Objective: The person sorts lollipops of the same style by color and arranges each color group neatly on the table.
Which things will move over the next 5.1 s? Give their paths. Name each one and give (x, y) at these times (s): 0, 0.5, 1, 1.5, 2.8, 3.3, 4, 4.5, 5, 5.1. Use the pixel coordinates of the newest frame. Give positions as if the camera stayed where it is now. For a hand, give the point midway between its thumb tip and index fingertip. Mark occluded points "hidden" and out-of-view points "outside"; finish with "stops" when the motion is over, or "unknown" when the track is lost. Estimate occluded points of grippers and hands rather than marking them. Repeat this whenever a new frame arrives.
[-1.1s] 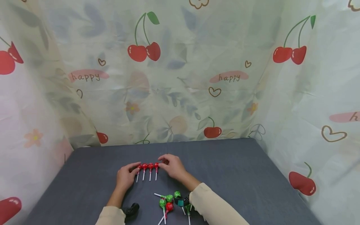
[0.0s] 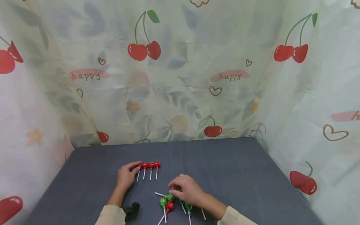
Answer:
red lollipop: (168, 209) (168, 209) (167, 209) (169, 207) (177, 172) (175, 163) (172, 164) (170, 165) (166, 166) (165, 167)
right hand: (170, 188) (168, 202) (167, 204) (168, 202) (177, 167) (175, 158) (172, 159) (170, 160) (166, 161) (165, 161)

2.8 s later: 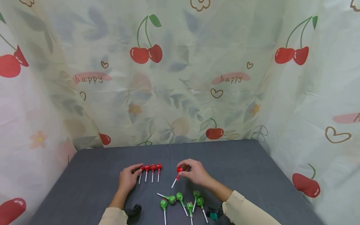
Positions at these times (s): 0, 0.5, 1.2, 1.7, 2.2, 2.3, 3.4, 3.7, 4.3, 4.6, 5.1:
red lollipop: (178, 174) (177, 165) (174, 166) (171, 167) (167, 168) stops
right hand: (178, 169) (177, 160) (174, 161) (172, 162) (167, 163) (167, 163) (165, 164) (167, 162) (169, 170) (171, 182) (171, 195)

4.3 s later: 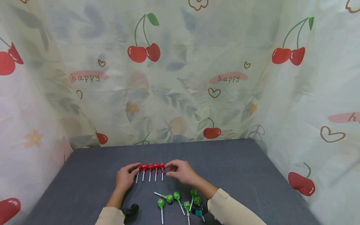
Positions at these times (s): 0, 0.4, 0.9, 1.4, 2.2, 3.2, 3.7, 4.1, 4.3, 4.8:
green lollipop: (167, 198) (167, 198) (167, 198) (167, 197) (172, 183) (179, 173) (179, 171) (178, 168) stops
right hand: (167, 169) (169, 181) (168, 194) (169, 197) (174, 183) (179, 168) (178, 165) (177, 162) stops

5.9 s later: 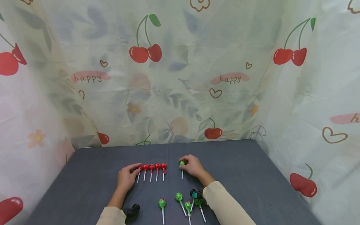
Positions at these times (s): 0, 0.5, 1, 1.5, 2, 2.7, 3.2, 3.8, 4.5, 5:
green lollipop: (179, 199) (179, 199) (179, 199) (179, 199) (179, 199) (179, 199) (179, 199) (182, 182) (188, 168) (189, 167)
right hand: (180, 162) (180, 163) (181, 161) (183, 161) (178, 174) (175, 191) (176, 196) (180, 177) (187, 161) (187, 162)

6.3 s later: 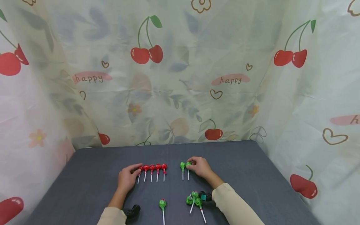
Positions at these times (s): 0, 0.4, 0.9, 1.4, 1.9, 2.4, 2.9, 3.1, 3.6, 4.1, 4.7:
green lollipop: (189, 201) (189, 201) (189, 201) (189, 201) (189, 201) (189, 201) (188, 207) (188, 208) (188, 207) (187, 197) (193, 176)
right hand: (187, 162) (187, 163) (187, 162) (188, 162) (186, 173) (187, 187) (187, 197) (187, 200) (186, 202) (187, 190) (193, 170)

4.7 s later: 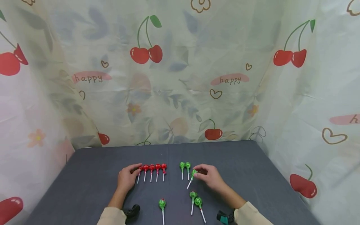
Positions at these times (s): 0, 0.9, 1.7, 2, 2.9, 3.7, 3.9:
green lollipop: (193, 176) (195, 169) stops
right hand: (193, 170) (194, 164) (192, 162) (192, 162) (192, 163) (195, 160) (196, 160)

